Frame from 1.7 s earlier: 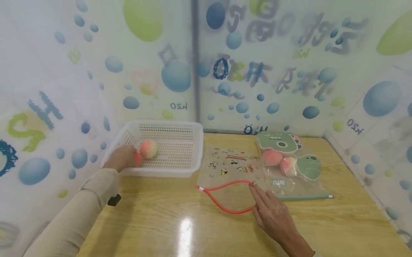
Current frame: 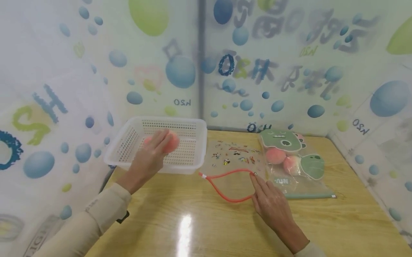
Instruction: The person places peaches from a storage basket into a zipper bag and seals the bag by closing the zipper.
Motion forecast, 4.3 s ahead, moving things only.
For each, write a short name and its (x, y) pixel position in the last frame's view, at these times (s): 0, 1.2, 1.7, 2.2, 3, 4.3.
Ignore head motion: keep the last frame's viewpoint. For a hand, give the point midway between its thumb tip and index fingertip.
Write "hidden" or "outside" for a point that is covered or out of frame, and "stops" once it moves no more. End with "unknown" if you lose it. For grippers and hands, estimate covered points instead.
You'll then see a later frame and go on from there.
pink and yellow peach: (169, 141) (206, 167) (219, 179) (228, 191) (238, 185) (256, 163)
left hand: (163, 143) (199, 170) (210, 183) (219, 196) (226, 190) (204, 161)

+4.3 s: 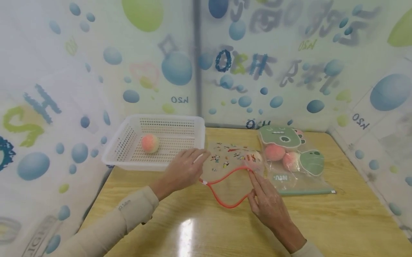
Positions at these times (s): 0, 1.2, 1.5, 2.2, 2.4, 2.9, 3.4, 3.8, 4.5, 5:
pink and yellow peach: (150, 143) (150, 143) (150, 143) (153, 144) (153, 144) (153, 147) (153, 144) (155, 139) (173, 138) (184, 142)
left hand: (202, 159) (159, 138) (153, 139) (152, 143) (151, 144) (152, 148) (152, 143) (152, 138) (169, 138) (179, 144)

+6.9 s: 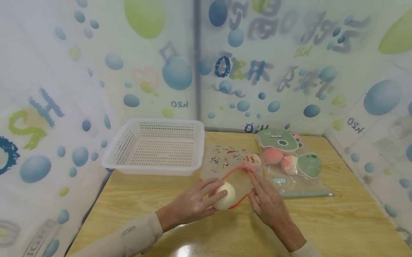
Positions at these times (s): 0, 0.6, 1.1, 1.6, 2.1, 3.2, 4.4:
pink and yellow peach: (223, 195) (229, 186) (243, 172) (243, 172) (243, 172) (243, 172) (245, 167)
left hand: (218, 200) (220, 192) (211, 187) (206, 183) (209, 182) (210, 187) (207, 181)
right hand: (248, 180) (250, 181) (253, 180) (254, 182) (231, 188) (212, 186) (224, 178)

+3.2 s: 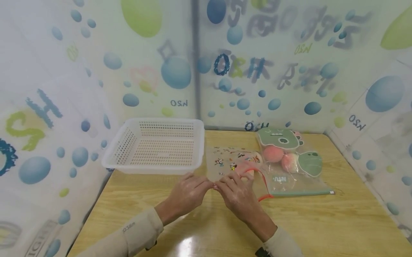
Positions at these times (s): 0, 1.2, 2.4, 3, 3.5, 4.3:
pink and yellow peach: (243, 170) (244, 166) (239, 172) (232, 164) (231, 160) (231, 159)
left hand: (209, 186) (206, 181) (199, 170) (194, 166) (199, 165) (207, 168)
right hand: (212, 185) (224, 177) (269, 198) (276, 183) (276, 175) (238, 178)

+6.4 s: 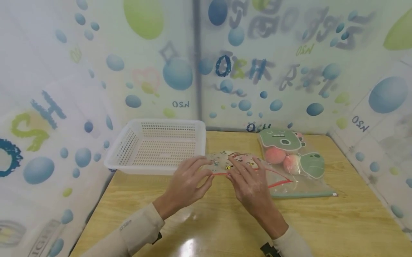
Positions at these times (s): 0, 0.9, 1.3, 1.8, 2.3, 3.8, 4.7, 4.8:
left hand: (209, 175) (214, 176) (218, 173) (214, 176) (216, 175) (216, 177) (218, 178) (221, 177)
right hand: (224, 173) (226, 175) (225, 175) (230, 175) (230, 175) (242, 177) (245, 181) (245, 181)

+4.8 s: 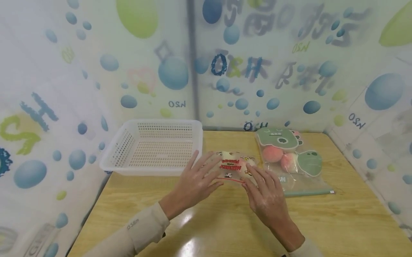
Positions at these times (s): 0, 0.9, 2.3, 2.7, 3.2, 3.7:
pink and yellow peach: (227, 160) (227, 160) (228, 161) (227, 161) (226, 163) (223, 168)
clear cartoon bag with red zipper: (233, 168) (234, 169) (234, 171) (234, 172) (231, 179) (229, 195)
left hand: (218, 178) (219, 177) (220, 180) (219, 181) (217, 204) (221, 217)
right hand: (242, 181) (244, 183) (262, 188) (267, 190) (264, 205) (234, 200)

